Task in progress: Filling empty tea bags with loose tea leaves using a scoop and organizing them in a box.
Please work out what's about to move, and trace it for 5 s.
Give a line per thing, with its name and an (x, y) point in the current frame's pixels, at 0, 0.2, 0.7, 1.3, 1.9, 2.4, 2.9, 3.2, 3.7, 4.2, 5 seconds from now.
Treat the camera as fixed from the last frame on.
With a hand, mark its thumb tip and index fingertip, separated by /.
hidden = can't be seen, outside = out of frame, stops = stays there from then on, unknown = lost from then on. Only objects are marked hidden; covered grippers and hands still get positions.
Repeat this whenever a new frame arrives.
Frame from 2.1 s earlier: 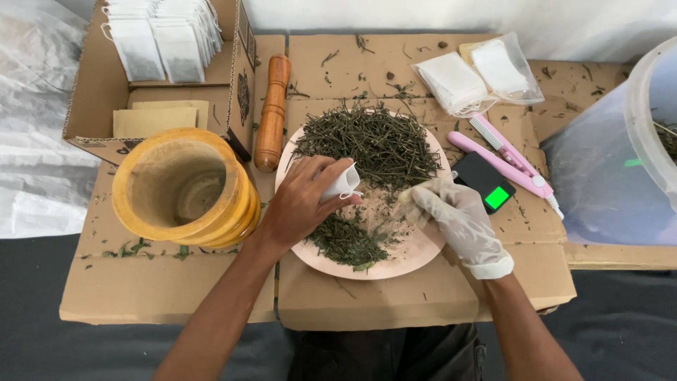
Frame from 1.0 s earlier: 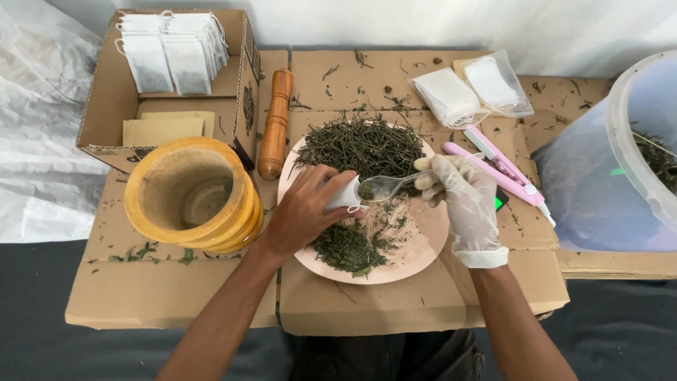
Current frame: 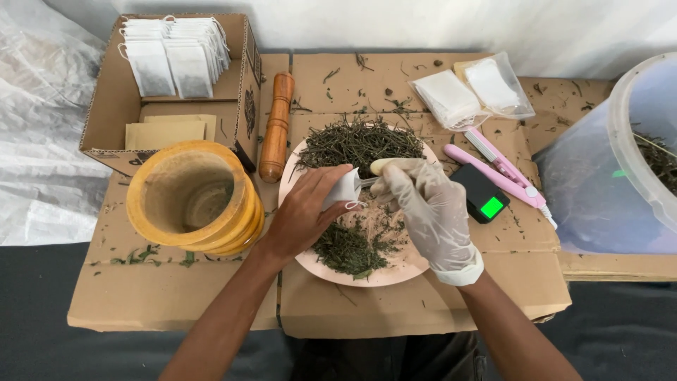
metal spoon: (369, 182) (368, 182) (366, 188) (373, 185) (385, 226) (395, 226) (399, 231) (404, 207) (436, 217) (389, 233) (405, 208)
left hand: (356, 207)/(352, 168) (355, 205)/(351, 165) (355, 202)/(350, 162) (353, 204)/(345, 161) (353, 201)/(339, 160) (352, 201)/(344, 166) (353, 201)/(344, 167) (354, 202)/(345, 167) (356, 200)/(347, 166) (356, 200)/(348, 167) (356, 198)/(353, 169)
right hand: (390, 165)/(380, 168) (388, 174)/(376, 174) (378, 179)/(373, 179) (387, 182)/(379, 178) (411, 211)/(400, 209) (425, 210)/(415, 211) (425, 212)/(416, 214) (445, 197)/(434, 198) (441, 200)/(437, 208) (394, 199)/(397, 219) (448, 182)/(436, 188)

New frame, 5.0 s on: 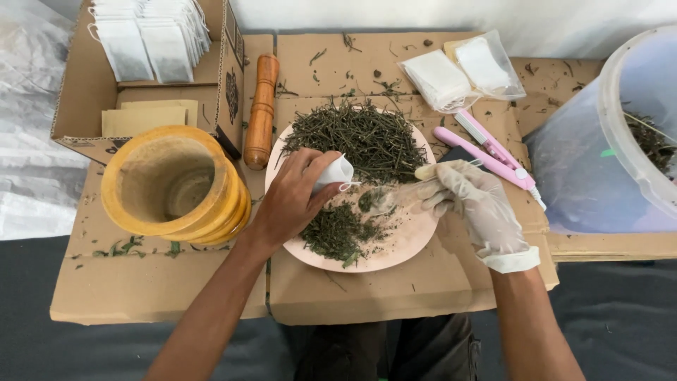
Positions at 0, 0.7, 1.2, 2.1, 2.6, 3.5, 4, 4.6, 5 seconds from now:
white drawstring tea bag: (334, 174) (336, 175) (328, 180) (313, 175) (313, 183) (354, 173) (359, 183) (357, 172) (352, 174)
metal spoon: (394, 195) (372, 161) (374, 180) (377, 208) (351, 212) hidden hidden hidden hidden
left hand: (343, 187)/(339, 156) (347, 191)/(343, 157) (345, 191)/(335, 158) (331, 177)/(310, 169) (331, 179)/(312, 178) (334, 182)/(337, 177) (347, 199)/(342, 177) (341, 193)/(337, 181) (338, 190)/(334, 185)
right hand: (436, 168)/(424, 174) (401, 136)/(394, 142) (336, 154)/(328, 160) (386, 220)/(394, 200) (356, 202)/(369, 181) (323, 212)/(331, 180) (347, 208)/(359, 194) (343, 198)/(347, 198) (337, 197)/(340, 193)

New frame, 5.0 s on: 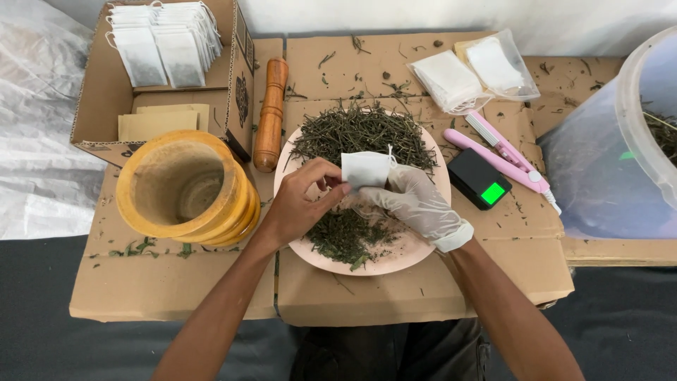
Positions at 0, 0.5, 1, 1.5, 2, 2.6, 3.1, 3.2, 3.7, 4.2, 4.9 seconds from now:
white drawstring tea bag: (365, 173) (358, 167) (361, 169) (368, 172) (344, 160) (339, 169) (347, 194) (348, 197) (350, 209) (347, 214) (340, 202)
metal spoon: hidden hidden hidden hidden (391, 215) (416, 175) (383, 207) (382, 209) (382, 214) (380, 222) (374, 214)
left hand: (351, 188)/(347, 183) (351, 186)/(342, 187) (351, 183)/(346, 188) (357, 187)/(354, 182) (328, 163)/(329, 148) (328, 167)/(331, 145) (340, 175)/(344, 148) (341, 180)/(346, 155) (350, 191)/(357, 167) (354, 192)/(361, 168) (342, 179)/(349, 166)
right hand: (351, 195)/(353, 191) (348, 195)/(348, 187) (343, 199)/(342, 187) (350, 187)/(354, 190) (400, 231)/(407, 223) (420, 187)/(427, 169) (384, 218)/(384, 202) (383, 214)/(382, 201) (387, 221)/(387, 209) (385, 227)/(383, 215) (378, 221)/(376, 205)

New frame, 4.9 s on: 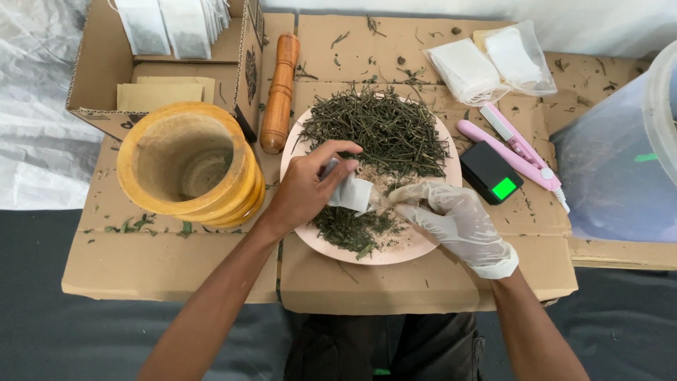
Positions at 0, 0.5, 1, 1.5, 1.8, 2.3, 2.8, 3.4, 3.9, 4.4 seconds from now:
metal spoon: (384, 204) (393, 205) (391, 216) (401, 219) (405, 215) (408, 211) (407, 213) (395, 218) (404, 215) (385, 212)
left hand: (353, 166)/(361, 152) (356, 168)/(361, 150) (359, 179)/(364, 157) (356, 175)/(362, 152) (351, 170)/(356, 150) (347, 162)/(353, 146) (347, 162)/(353, 145) (356, 174)/(361, 155) (352, 168)/(358, 150) (357, 172)/(364, 154)
right hand: (388, 211)/(387, 194) (395, 209)/(395, 194) (392, 221)/(392, 203) (411, 234)/(412, 215) (417, 225)/(417, 210) (421, 222)/(421, 207) (411, 225)/(411, 210) (405, 225)/(404, 209) (418, 225)/(420, 210) (384, 219)/(384, 205)

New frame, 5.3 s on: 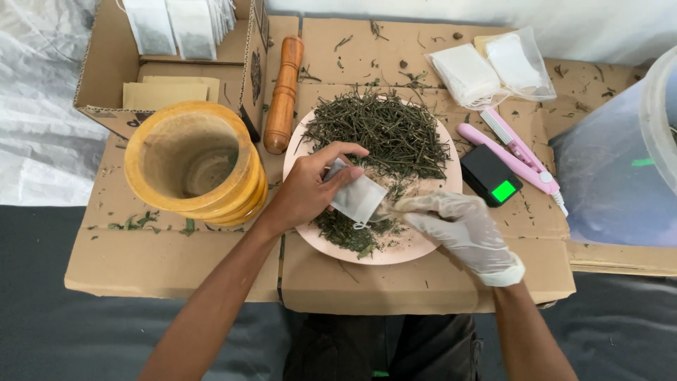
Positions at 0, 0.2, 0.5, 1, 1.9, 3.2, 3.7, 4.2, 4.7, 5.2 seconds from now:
white drawstring tea bag: (357, 194) (354, 187) (360, 198) (355, 196) (355, 194) (354, 198) (348, 191) (341, 172) (359, 158) (376, 168)
metal spoon: (392, 214) (384, 205) (390, 212) (396, 221) (394, 214) (379, 212) (392, 222) hidden hidden hidden
left hand: (357, 171)/(364, 154) (351, 168)/(357, 149) (360, 175)/(367, 157) (360, 175)/(367, 152) (357, 168)/(364, 150) (361, 177)/(364, 160) (356, 171)/(359, 152) (340, 142)/(343, 136) (352, 153)/(350, 142) (366, 174)/(355, 171)
right hand: (393, 226)/(392, 209) (386, 213)/(386, 199) (385, 219)/(387, 202) (401, 229)/(406, 208) (399, 226)/(402, 205) (379, 222)/(380, 206) (402, 232)/(404, 213) (394, 190)/(396, 169) (368, 153)/(371, 149) (373, 157)/(381, 152)

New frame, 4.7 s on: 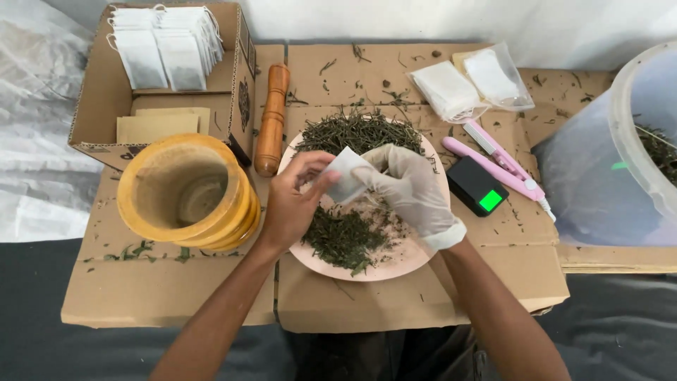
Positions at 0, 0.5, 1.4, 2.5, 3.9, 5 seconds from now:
white drawstring tea bag: (347, 176) (364, 184) (362, 172) (356, 168) (355, 175) (356, 169)
left hand: (339, 171)/(337, 161) (355, 191)/(344, 189) (349, 182)/(344, 182) (347, 179)/(339, 178) (355, 191)/(337, 182) (349, 187)/(344, 185)
right hand: (355, 170)/(358, 166) (361, 174)/(368, 168) (360, 175)/(370, 173) (356, 185)/(364, 180) (357, 196)/(362, 186) (337, 190)/(344, 172)

